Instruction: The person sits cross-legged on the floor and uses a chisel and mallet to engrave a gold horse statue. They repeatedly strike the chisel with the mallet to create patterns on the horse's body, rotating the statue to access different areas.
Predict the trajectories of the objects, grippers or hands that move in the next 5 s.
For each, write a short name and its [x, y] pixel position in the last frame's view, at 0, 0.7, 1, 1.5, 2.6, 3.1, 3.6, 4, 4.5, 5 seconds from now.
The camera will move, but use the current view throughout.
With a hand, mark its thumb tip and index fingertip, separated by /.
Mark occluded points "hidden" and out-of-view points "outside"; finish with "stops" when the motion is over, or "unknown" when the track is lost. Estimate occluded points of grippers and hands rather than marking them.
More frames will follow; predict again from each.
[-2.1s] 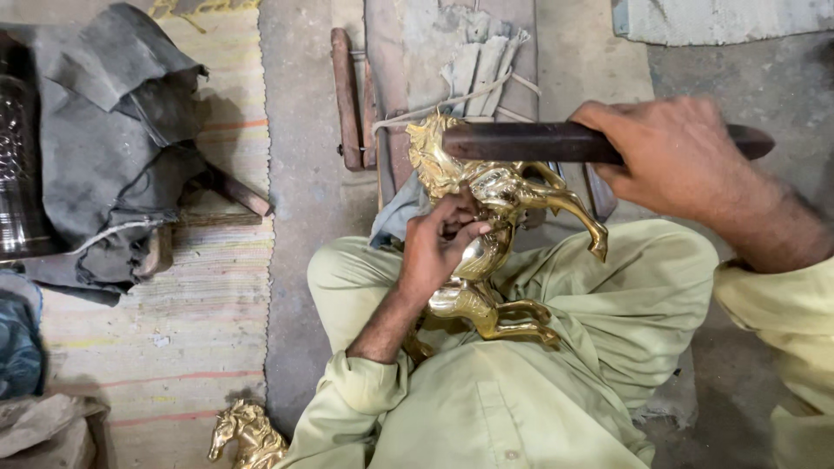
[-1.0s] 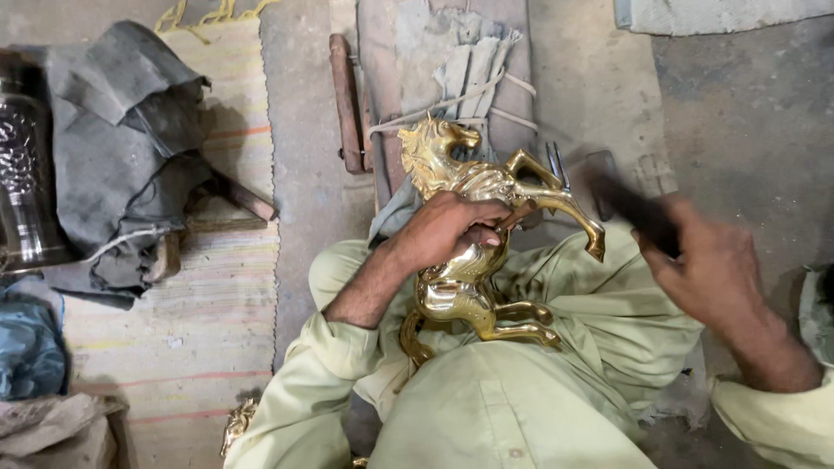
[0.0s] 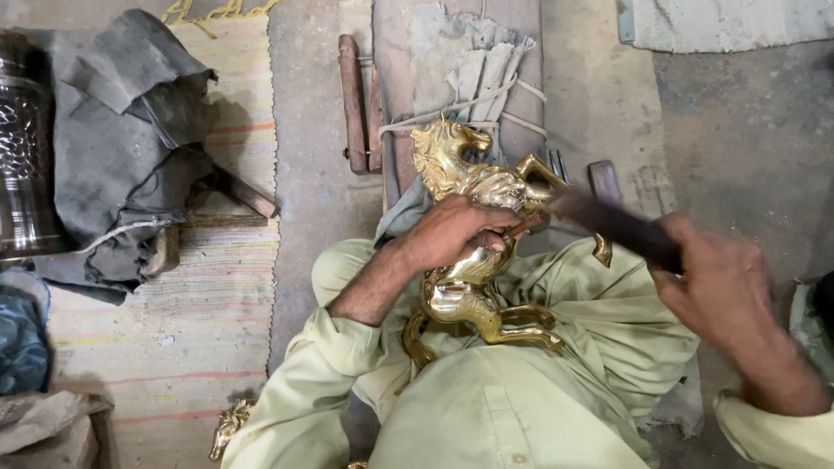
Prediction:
dark wooden mallet stick: [658, 245] [650, 245] [663, 250] [629, 175] [544, 112] [591, 167] [639, 169] [616, 143] [627, 168] [675, 187]
small metal chisel: [521, 227] [521, 229] [508, 218] [484, 200] [456, 207] [453, 210] [493, 198] [467, 197] [487, 197] [512, 204]
left hand: [504, 246]/[518, 227] [499, 250]/[516, 228] [485, 239]/[503, 213] [478, 229]/[482, 199] [476, 229]/[461, 220] [466, 212]/[462, 191] [485, 219]/[489, 196] [484, 220]/[465, 210] [492, 219]/[483, 197] [501, 226]/[507, 204]
right hand: [656, 265]/[660, 230] [651, 258]/[660, 234] [661, 267]/[656, 233] [631, 198]/[626, 165] [560, 142]/[541, 99] [570, 203]/[579, 176] [621, 178]/[612, 141] [605, 154]/[573, 128] [610, 189]/[604, 153] [670, 206]/[651, 163]

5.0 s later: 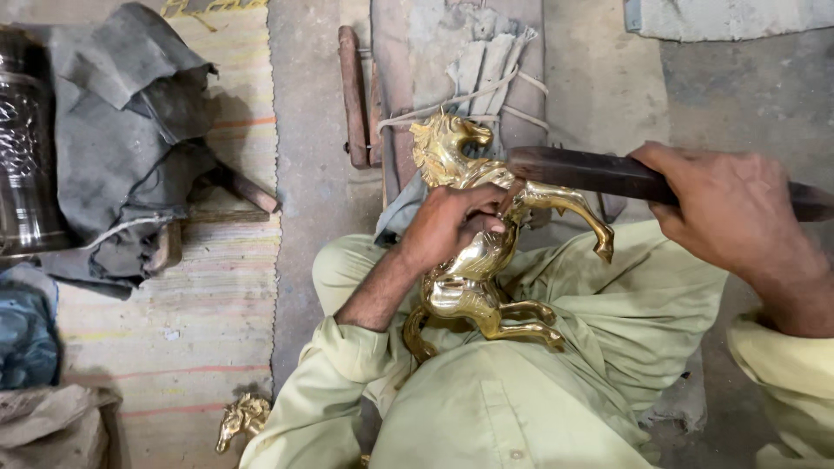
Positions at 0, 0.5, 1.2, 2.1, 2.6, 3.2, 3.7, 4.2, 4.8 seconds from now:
gold horse statue: [482, 245] [477, 248] [479, 242] [481, 240] [488, 238] [484, 236] [478, 230] [463, 172] [474, 174]
dark wooden mallet stick: [667, 182] [668, 233] [658, 193] [632, 167] [579, 115] [693, 243] [608, 266] [509, 293] [509, 293]
small metal chisel: [506, 203] [520, 227] [491, 206] [487, 194] [455, 199] [365, 253] [402, 287] [414, 269] [451, 283]
thin metal scribing tool: hidden hidden hidden hidden hidden [397, 277] hidden hidden [465, 276]
left hand: [495, 225]/[500, 203] [498, 239]/[520, 219] [488, 230]/[492, 203] [477, 223]/[484, 195] [476, 221]/[460, 213] [382, 266]/[382, 260] [425, 302]/[409, 278] [443, 275]/[420, 242] [462, 290]/[448, 275]
right hand: [663, 202]/[643, 159] [654, 250]/[678, 228] [660, 210]/[645, 167] [634, 182]/[617, 138] [582, 132]/[541, 96] [659, 251]/[673, 259] [588, 199]/[575, 201] [559, 88]/[549, 107] [470, 285]/[462, 245]

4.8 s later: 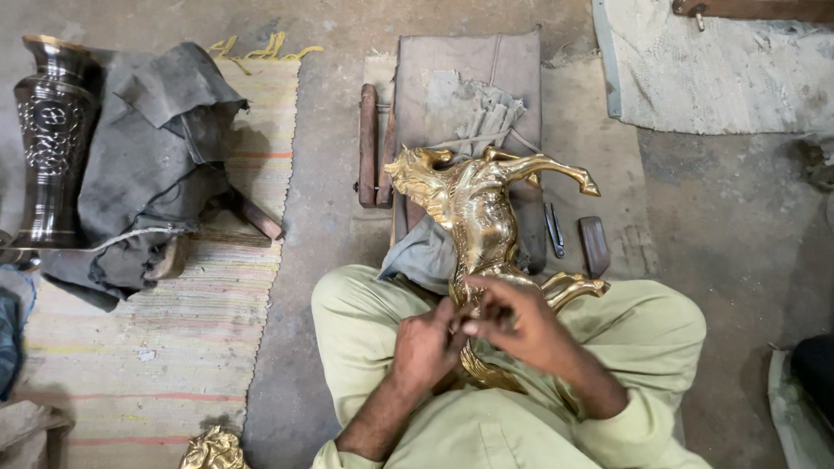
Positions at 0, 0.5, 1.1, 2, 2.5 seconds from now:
gold horse statue: [482, 228] [487, 234] [498, 243] [501, 259] [501, 264]
small metal chisel: [455, 323] [432, 318] [448, 352] [455, 360] [453, 360]
thin metal scribing tool: [469, 317] [544, 263] [542, 242] [557, 254] [549, 257]
left hand: [464, 331]/[452, 315] [462, 327]/[446, 313] [475, 373]/[480, 352] [481, 381]/[483, 366] [481, 383]/[483, 369]
right hand: [475, 324]/[470, 286] [564, 244]/[560, 241] [533, 236]/[538, 229] [535, 249]/[536, 242] [531, 254]/[533, 246]

